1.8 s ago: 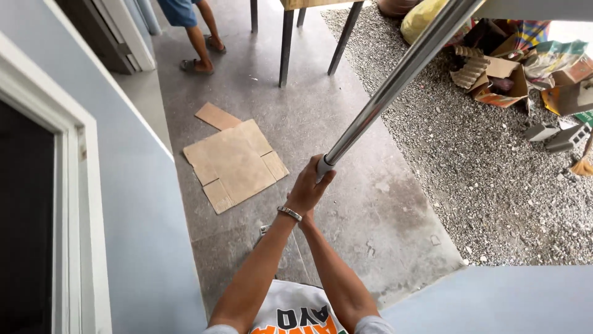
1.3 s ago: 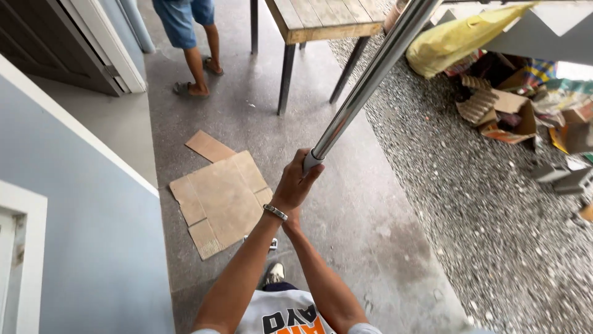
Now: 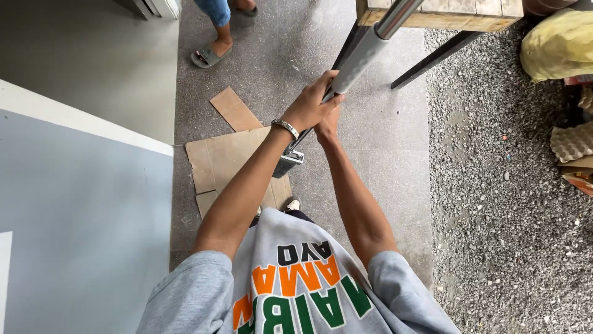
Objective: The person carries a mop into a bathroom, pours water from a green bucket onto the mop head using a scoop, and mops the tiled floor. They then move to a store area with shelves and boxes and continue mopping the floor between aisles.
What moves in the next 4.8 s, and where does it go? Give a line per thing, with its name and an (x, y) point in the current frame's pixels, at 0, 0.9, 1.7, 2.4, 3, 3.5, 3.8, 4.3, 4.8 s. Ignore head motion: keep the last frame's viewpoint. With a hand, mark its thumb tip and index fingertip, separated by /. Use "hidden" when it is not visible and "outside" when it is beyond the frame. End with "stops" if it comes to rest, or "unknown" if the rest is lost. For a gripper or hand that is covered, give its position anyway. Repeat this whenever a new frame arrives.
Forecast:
flat mop with steel and grey handle: (354, 67) outside outside outside outside outside outside outside outside
left hand: (344, 97)/(342, 77) outside outside outside outside outside outside outside outside
right hand: (311, 97)/(320, 93) outside outside outside outside outside outside outside outside

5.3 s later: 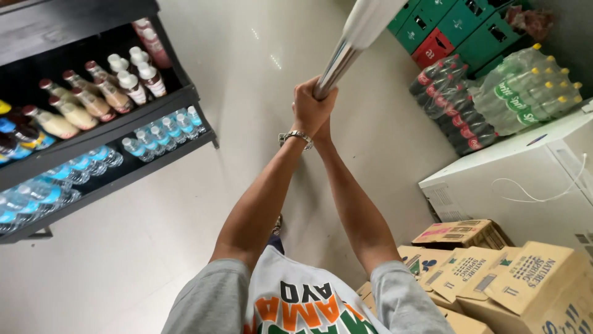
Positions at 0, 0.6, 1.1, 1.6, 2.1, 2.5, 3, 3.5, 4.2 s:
flat mop with steel and grey handle: (321, 93) (329, 83) (310, 214) (287, 251) (263, 267) (259, 252) (263, 254) (259, 266) (250, 249)
left hand: (333, 86)/(324, 94) (347, 78)/(334, 93) (322, 208)/(326, 197) (292, 269)/(291, 266) (266, 292)/(268, 284) (236, 307)/(235, 293) (260, 307)/(247, 284) (258, 314)/(251, 288) (229, 293)/(237, 272)
right hand: (308, 96)/(305, 92) (313, 94)/(313, 88) (308, 208)/(311, 185) (280, 242)/(278, 235) (263, 259)/(262, 251) (263, 224)/(258, 233) (266, 231)/(267, 230) (264, 242)/(272, 233) (262, 256)/(250, 231)

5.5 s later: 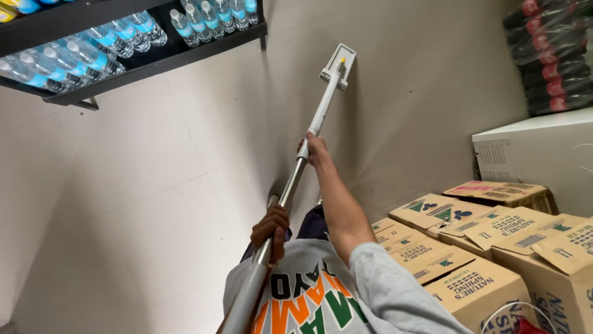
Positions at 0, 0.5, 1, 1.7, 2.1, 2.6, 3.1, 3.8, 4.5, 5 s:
flat mop with steel and grey handle: (302, 158) (304, 154) (320, 151) (394, 85) (442, 8) outside outside outside outside outside
left hand: (284, 217)/(282, 226) (295, 208)/(294, 217) (322, 184)/(320, 192) (427, 134)/(427, 122) (458, 56)/(465, 46) outside outside outside outside outside
right hand: (308, 129)/(306, 136) (310, 134)/(308, 135) (316, 144)/(316, 141) (375, 97)/(378, 85) (479, 72)/(502, 51) outside outside outside outside outside

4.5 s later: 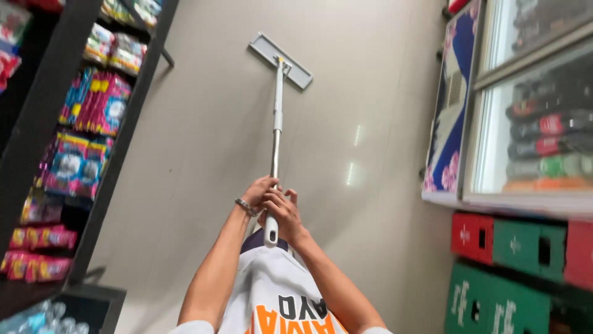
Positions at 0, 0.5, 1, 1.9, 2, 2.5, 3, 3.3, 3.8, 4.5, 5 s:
flat mop with steel and grey handle: (277, 132) outside outside outside outside outside outside outside outside outside outside
left hand: (274, 178)/(275, 182) (310, 11)/(314, 15) outside outside outside outside outside outside outside outside outside
right hand: (263, 213)/(260, 209) outside outside outside outside outside outside outside outside outside outside

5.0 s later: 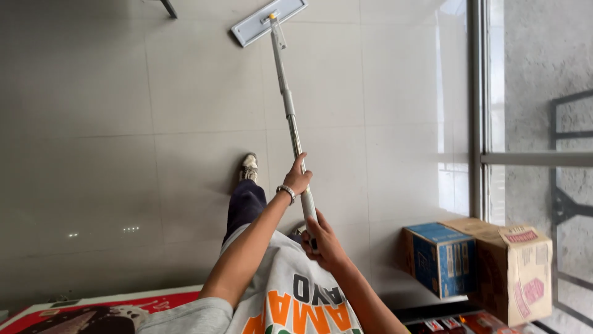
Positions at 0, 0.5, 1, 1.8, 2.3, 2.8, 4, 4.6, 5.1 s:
flat mop with steel and grey handle: (291, 115) (260, 53) (274, 80) outside outside outside outside outside outside
left hand: (307, 171)/(303, 153) (277, 124)/(261, 100) (297, 161)/(282, 132) outside outside outside outside outside outside
right hand: (311, 218)/(308, 207) (271, 146)/(267, 141) (297, 186)/(299, 174) outside outside outside outside outside outside

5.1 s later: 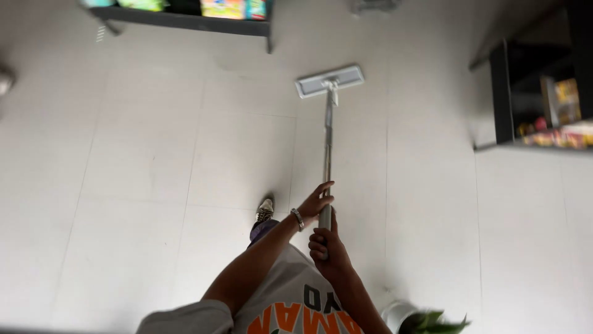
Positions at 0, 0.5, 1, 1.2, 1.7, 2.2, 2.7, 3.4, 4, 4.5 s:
flat mop with steel and grey handle: (328, 144) (344, 203) (371, 205) (359, 179) (344, 152) (354, 105) (390, 36) outside outside outside
left hand: (332, 199)/(331, 184) (348, 237)/(349, 221) (348, 228)/(352, 207) (381, 210)/(382, 199) (370, 205)/(363, 203) (368, 142)/(358, 146) (399, 52)/(389, 54) outside outside (362, 11)/(352, 2)
right hand: (317, 233)/(327, 213) (361, 289)/(354, 274) (372, 266)/(378, 270) (377, 251)/(378, 255) (356, 241)/(361, 248) (365, 170)/(369, 172) outside outside outside outside

